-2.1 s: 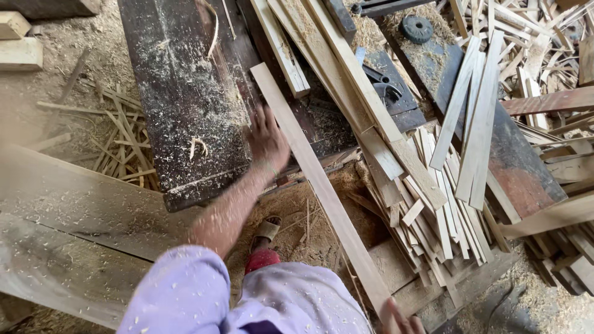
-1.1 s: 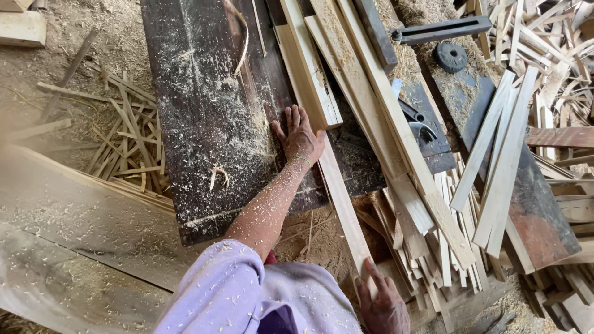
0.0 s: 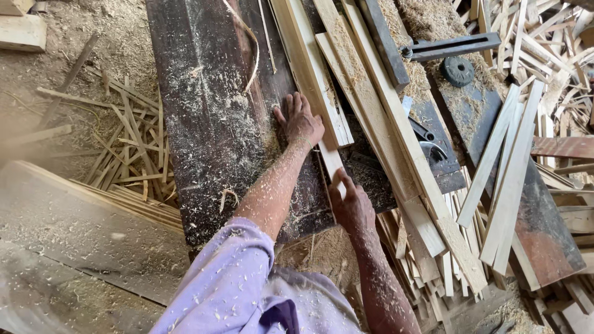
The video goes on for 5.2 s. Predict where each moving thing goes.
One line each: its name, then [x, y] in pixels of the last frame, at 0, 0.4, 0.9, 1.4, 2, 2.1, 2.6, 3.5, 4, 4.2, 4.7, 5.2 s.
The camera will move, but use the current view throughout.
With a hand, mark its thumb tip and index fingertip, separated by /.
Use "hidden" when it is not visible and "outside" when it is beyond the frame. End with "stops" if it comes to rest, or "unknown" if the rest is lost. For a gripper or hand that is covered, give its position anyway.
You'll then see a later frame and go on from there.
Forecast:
pale flat wooden slat: [307, 91] [306, 70] [423, 111] [524, 170] [516, 174] stops
pale flat wooden slat: [381, 83] [381, 83] [381, 83] [381, 83] [381, 99] [383, 94] [393, 145] [329, 158] [316, 110] [306, 79] [306, 81] [308, 87]
left hand: [321, 116]/[298, 90] [317, 103]/[295, 81] [300, 135]/[284, 105] [212, 164]/[183, 151] [286, 163]/[271, 152] [300, 162]/[286, 150] [332, 164]/[325, 150] [331, 153]/[310, 126] [324, 127]/[303, 102] [328, 138]/[305, 111] [325, 128]/[305, 103] [333, 137]/[309, 108]
right hand: [332, 186]/[341, 171] [330, 171]/[338, 156] [432, 203]/[451, 186] [504, 251]/[522, 250] [412, 197]/[428, 186] [416, 190]/[428, 185] [426, 274]/[417, 272] [352, 263]/[366, 252] [336, 201]/[346, 191] [330, 174]/[338, 166] [332, 179]/[332, 170] [327, 185]/[336, 179]

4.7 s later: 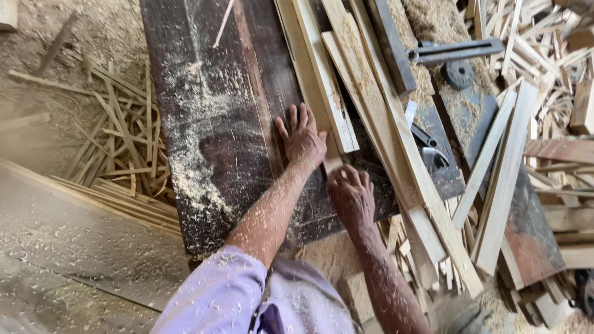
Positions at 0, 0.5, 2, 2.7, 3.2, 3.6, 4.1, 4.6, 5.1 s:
pale flat wooden slat: [306, 79] [310, 90] [343, 195] [328, 151] [318, 115] [308, 87] [310, 84] [345, 166] [542, 167]
left hand: [326, 131]/[306, 104] [335, 140]/[312, 110] [344, 179]/[311, 151] [326, 136]/[305, 109] [338, 163]/[310, 133] [328, 129]/[305, 99] [326, 122]/[302, 91] [350, 249]/[329, 207] [347, 202]/[328, 187]
right hand: [333, 183]/[333, 173] [327, 190]/[336, 183] [355, 295]/[373, 275] [353, 263]/[359, 248] [342, 220]/[344, 211] [330, 183]/[331, 178] [330, 175]/[343, 172] [361, 308]/[372, 290] [483, 232]/[493, 242]

